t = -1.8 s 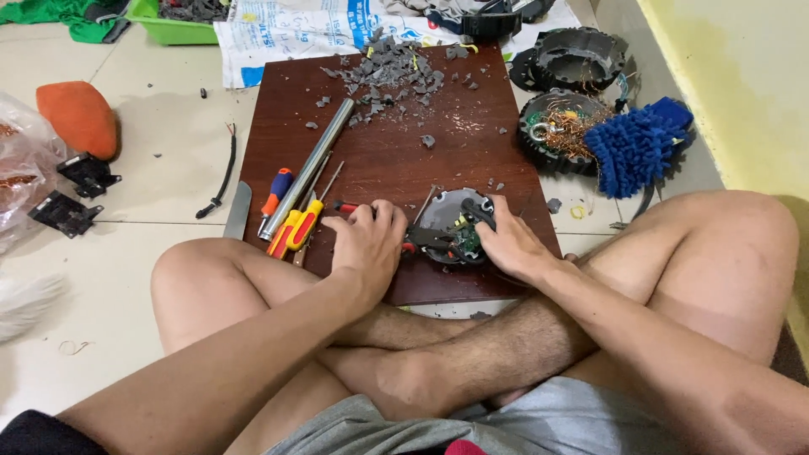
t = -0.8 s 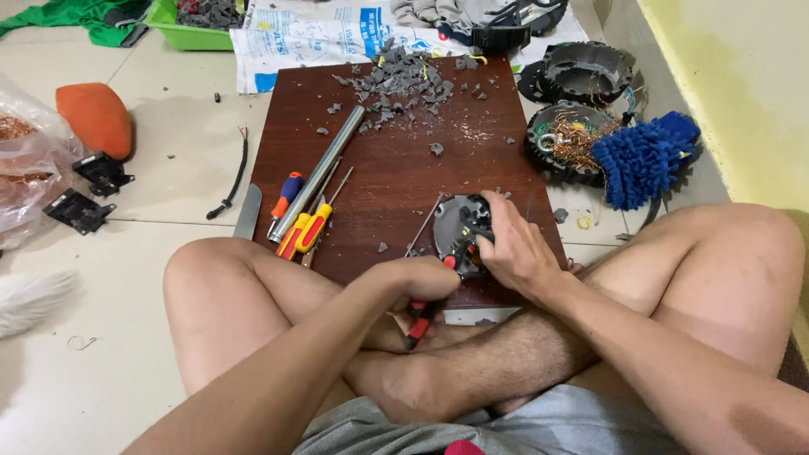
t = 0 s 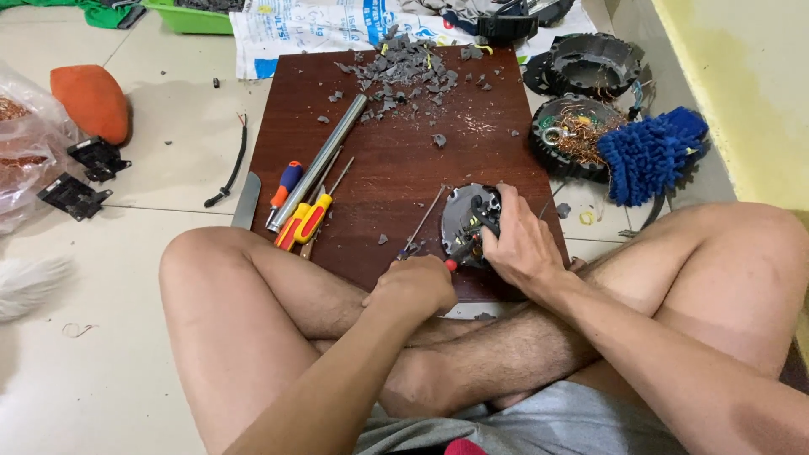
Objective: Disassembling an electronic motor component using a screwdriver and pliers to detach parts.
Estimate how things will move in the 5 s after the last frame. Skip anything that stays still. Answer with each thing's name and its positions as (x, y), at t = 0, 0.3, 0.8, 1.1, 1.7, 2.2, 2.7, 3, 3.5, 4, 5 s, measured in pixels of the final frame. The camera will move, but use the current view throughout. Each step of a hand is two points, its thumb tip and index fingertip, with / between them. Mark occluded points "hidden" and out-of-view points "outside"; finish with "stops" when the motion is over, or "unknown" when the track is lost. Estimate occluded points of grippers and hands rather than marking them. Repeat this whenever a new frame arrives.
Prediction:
red and black pliers: (446, 267) (441, 266) (449, 267) (437, 264) (413, 247) (353, 253) (342, 243) (336, 233) (348, 230) stops
blue-handled flat screwdriver: (418, 230) (418, 230) (418, 230) (418, 230) (418, 230) (418, 230) (418, 230) (418, 230) (388, 238) (337, 263) (382, 288)
left hand: (433, 308)/(421, 290) (431, 285)/(424, 283) (466, 273)/(474, 285) (443, 288)/(442, 297) (423, 261)/(414, 258) (368, 242)/(365, 253) (382, 248)/(374, 257) (361, 245)/(341, 232) (400, 275)/(388, 261) (399, 265)/(403, 259) (407, 278)/(420, 289)
right hand: (489, 229)/(499, 189) (486, 237)/(491, 191) (502, 224)/(514, 206) (498, 217)/(518, 195) (475, 220)/(483, 203) (505, 189)/(513, 187) (444, 216)/(447, 211) (455, 224)/(460, 222) (463, 172)/(470, 169) (468, 216)/(509, 182) (490, 237)/(507, 207)

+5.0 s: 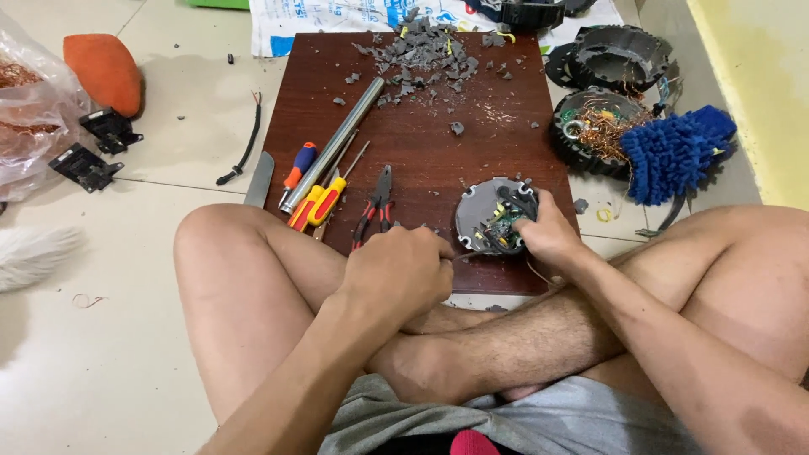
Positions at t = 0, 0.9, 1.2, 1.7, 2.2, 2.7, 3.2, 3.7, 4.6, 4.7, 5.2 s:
round motor housing with circuit board: (497, 217) (497, 219) (500, 217) (496, 220) (500, 221) (500, 214) (495, 211) (509, 201) (522, 206) stops
blue-handled flat screwdriver: (455, 258) (471, 254) (462, 262) (450, 273) (453, 275) (455, 277) (481, 264) (487, 265) (409, 221) (394, 202) (454, 211)
left hand: (433, 261)/(444, 274) (443, 258)/(443, 269) (455, 252)/(458, 252) (448, 281)/(454, 277) (477, 240)/(482, 246) (446, 298)/(461, 277) (478, 300)/(475, 299) (483, 311)/(483, 270) (410, 243)/(411, 227) (396, 230)/(392, 215) (418, 236)/(375, 212)
right hand: (511, 225)/(529, 196) (516, 207)/(524, 191) (515, 210)/(520, 192) (513, 198)/(514, 193) (513, 201)/(513, 198) (517, 195)/(517, 190) (525, 207)/(523, 195) (537, 195)/(538, 189) (538, 230)/(534, 216) stops

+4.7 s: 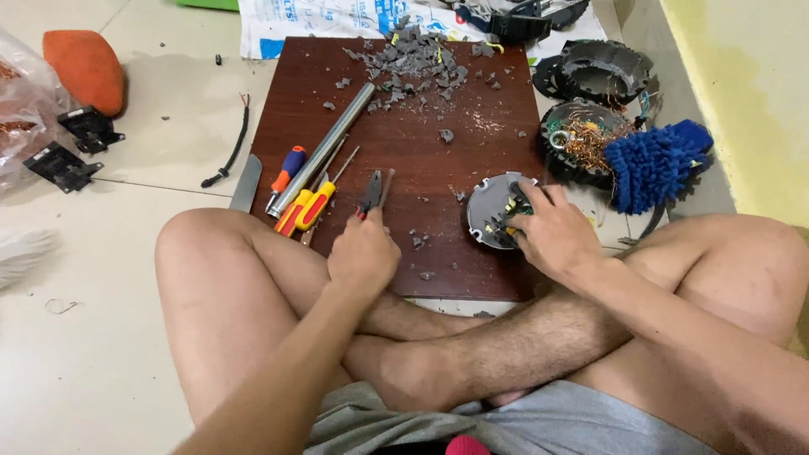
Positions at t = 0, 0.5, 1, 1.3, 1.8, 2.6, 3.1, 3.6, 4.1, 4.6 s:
red and black pliers: (368, 206) (371, 207) (366, 210) (431, 208) (445, 232) (491, 261) (496, 271) (465, 257) (463, 262) (464, 273)
round motor housing with circuit board: (506, 212) (506, 215) (503, 213) (481, 223) (487, 226) (490, 234) (495, 218) (487, 221) (482, 224) (481, 227)
blue-handled flat screwdriver: (379, 210) (433, 228) stops
left hand: (382, 235)/(378, 220) (403, 241)/(361, 216) (374, 220)/(345, 214) (404, 224)/(404, 203) (416, 242)/(413, 227) (471, 265)/(456, 279) (493, 281)/(491, 283) (435, 263)/(430, 265) (439, 261)/(430, 251) (458, 281)/(444, 274)
right hand: (520, 236)/(518, 226) (516, 234)/(520, 225) (524, 233)/(540, 217) (502, 242)/(499, 225) (522, 242)/(509, 228) (520, 215)/(511, 242) (519, 209)/(523, 237) (506, 255)/(492, 236) (493, 211)/(525, 188) (499, 214)/(508, 214)

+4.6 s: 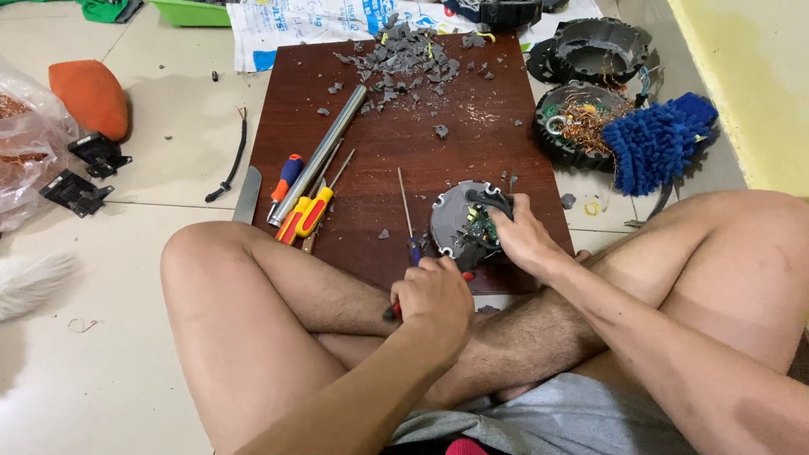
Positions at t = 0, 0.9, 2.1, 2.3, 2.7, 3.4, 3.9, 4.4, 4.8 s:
red and black pliers: (449, 269) (475, 278) (431, 248) (424, 248) (355, 212) (353, 222) stops
round motor housing with circuit board: (471, 221) (482, 221) (473, 198) (473, 198) (473, 198) (477, 215) (477, 217) (477, 220) (484, 220)
blue-handled flat screwdriver: (411, 230) (411, 230) (411, 230) (411, 230) (411, 230) (393, 229) (325, 312) (359, 310) (380, 308)
left hand: (448, 277)/(435, 272) (485, 263)/(503, 267) (406, 265)/(418, 244) (398, 263)/(411, 243) (367, 229)/(344, 220) (396, 248)/(387, 253) (388, 299)/(388, 293) (444, 273)/(438, 274) (432, 303)/(439, 295)
right hand: (485, 207)/(497, 207) (513, 196)/(517, 207) (488, 211)/(479, 206) (496, 206)/(487, 213) (570, 108)/(594, 114) (502, 229)/(494, 180) (486, 232)/(501, 181) (487, 209)/(494, 189) (494, 206)/(495, 189)

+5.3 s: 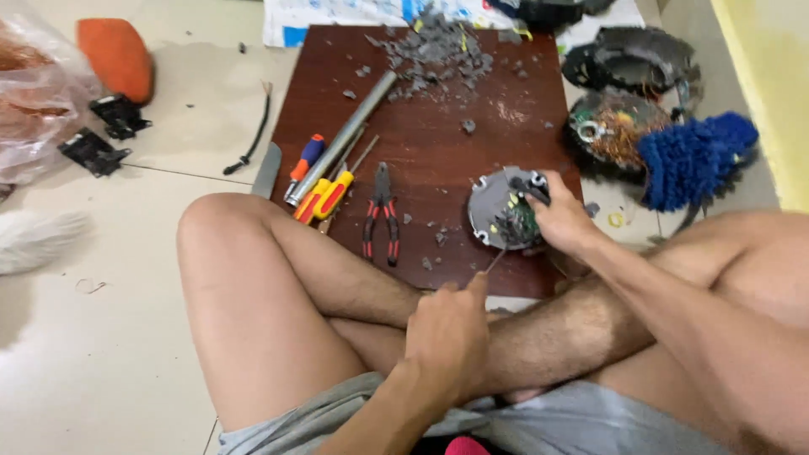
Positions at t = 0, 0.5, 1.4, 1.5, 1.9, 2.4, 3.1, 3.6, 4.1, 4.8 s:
round motor housing with circuit board: (509, 209) (512, 215) (524, 226) (528, 227) (538, 232) (538, 230) (546, 223) (549, 226) (548, 222) (529, 220)
blue-handled flat screwdriver: (484, 274) (490, 268) (497, 283) (499, 280) (521, 273) (520, 269) (527, 259) (520, 264) (514, 277) (447, 217)
left hand: (474, 318)/(475, 280) (484, 290)/(480, 297) (469, 334)/(473, 327) (482, 314)/(502, 320) (496, 302)/(492, 308) (495, 299)/(491, 297) (499, 286)/(496, 287) (496, 297)/(496, 294) (501, 303)/(496, 307) (392, 232)/(373, 218)
right hand: (534, 200)/(535, 179) (531, 202)/(537, 189) (514, 191)/(530, 190) (522, 191)/(537, 194) (527, 193)/(535, 192) (523, 194)/(533, 192) (531, 188)/(542, 189) (545, 189)/(558, 192) (548, 189)/(566, 186) (542, 232)/(555, 204)

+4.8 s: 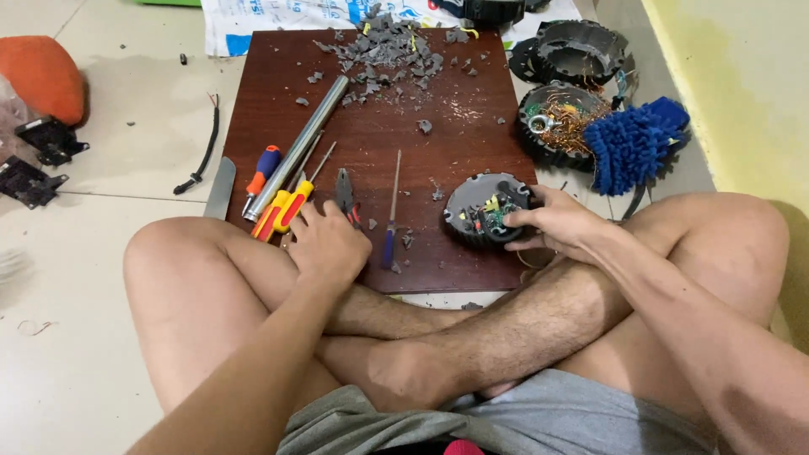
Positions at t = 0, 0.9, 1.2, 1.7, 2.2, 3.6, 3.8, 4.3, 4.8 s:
red and black pliers: (346, 211) (429, 245) (439, 254) (467, 254) (467, 273) (355, 234) (341, 222) stops
blue-handled flat screwdriver: (392, 217) (392, 217) (392, 217) (392, 217) (392, 217) (392, 217) (392, 217) (405, 212) (404, 268)
left hand: (351, 231)/(332, 217) (416, 263)/(399, 258) (434, 271)/(414, 262) (467, 273)/(455, 279) (472, 270)/(485, 268) (365, 239)/(368, 249) (367, 233)/(335, 229) (399, 245)/(385, 229) (396, 275)/(407, 265)
right hand: (499, 222)/(511, 194) (494, 241)/(505, 175) (492, 240)/(506, 174) (502, 174)/(515, 185) (509, 174)/(522, 188) (567, 113)/(588, 95) (506, 152)/(541, 157) (503, 205)/(509, 174) (500, 199)/(506, 171)

